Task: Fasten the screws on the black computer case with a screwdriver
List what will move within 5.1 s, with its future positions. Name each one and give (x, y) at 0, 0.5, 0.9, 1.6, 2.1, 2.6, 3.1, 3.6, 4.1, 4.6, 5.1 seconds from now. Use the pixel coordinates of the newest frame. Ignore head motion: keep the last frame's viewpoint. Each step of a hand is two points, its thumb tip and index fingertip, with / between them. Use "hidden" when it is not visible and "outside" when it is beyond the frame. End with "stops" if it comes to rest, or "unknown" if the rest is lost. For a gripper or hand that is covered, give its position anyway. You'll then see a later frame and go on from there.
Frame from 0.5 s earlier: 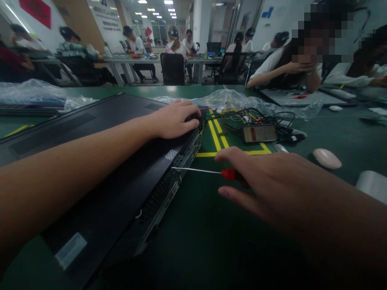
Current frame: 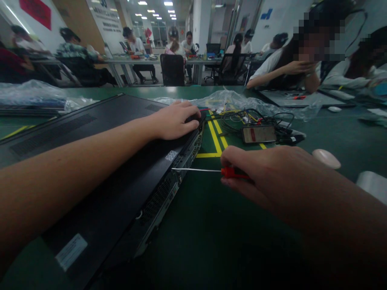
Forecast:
right hand: (228, 171)/(228, 172) (232, 175)/(227, 170) (235, 174)/(230, 173) (232, 177)/(237, 182) (230, 180)/(231, 176) (233, 174)/(234, 175) (229, 176)/(236, 181) (229, 179)/(228, 176) (227, 177)/(232, 183) (230, 184)/(225, 177) (225, 177)/(228, 180)

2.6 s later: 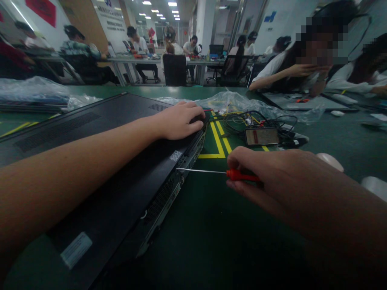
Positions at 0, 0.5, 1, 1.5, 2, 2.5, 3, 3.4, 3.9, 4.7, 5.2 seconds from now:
right hand: (238, 176)/(239, 177) (234, 178)/(240, 184) (234, 181)/(233, 178) (231, 179)/(236, 185) (234, 186)/(229, 179) (229, 179)/(233, 182) (229, 183)/(231, 187) (236, 185)/(237, 182) (236, 185)/(234, 178) (236, 180)/(235, 183) (238, 181)/(234, 178)

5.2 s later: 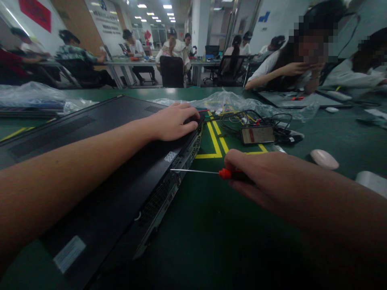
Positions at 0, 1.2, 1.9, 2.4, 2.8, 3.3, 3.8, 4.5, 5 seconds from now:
right hand: (232, 179)/(229, 176) (238, 180)/(226, 174) (233, 179)/(227, 180) (235, 181)/(227, 179) (238, 179)/(223, 172) (235, 179)/(222, 174) (235, 179)/(221, 173) (234, 180)/(224, 180) (235, 179)/(223, 175)

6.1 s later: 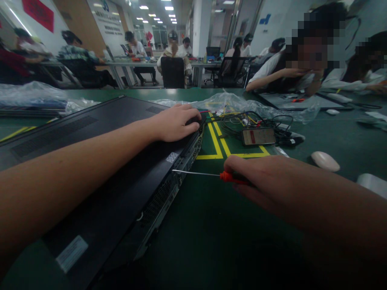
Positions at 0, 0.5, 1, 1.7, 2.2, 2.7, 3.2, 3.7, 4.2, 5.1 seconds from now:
left hand: (198, 124)/(200, 121) (199, 124)/(201, 122) (199, 124)/(200, 122) (199, 125)/(201, 122) (199, 124)/(200, 122) (199, 124)/(200, 122) (199, 124)/(200, 122) (199, 124)/(201, 122) (201, 141)/(203, 119) (201, 141)/(204, 118)
right hand: (236, 180)/(222, 174) (237, 185)/(229, 184) (236, 185)/(230, 179) (235, 185)/(227, 179) (233, 182)/(229, 180) (233, 182)/(224, 180) (234, 179)/(225, 177) (231, 182)/(232, 182) stops

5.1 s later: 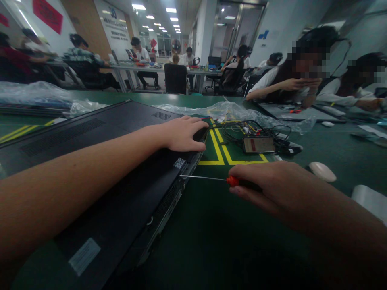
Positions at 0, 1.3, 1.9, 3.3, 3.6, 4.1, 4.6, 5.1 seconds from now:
left hand: (206, 148)/(208, 126) (206, 148)/(208, 127) (207, 149)/(208, 126) (208, 139)/(208, 128) stops

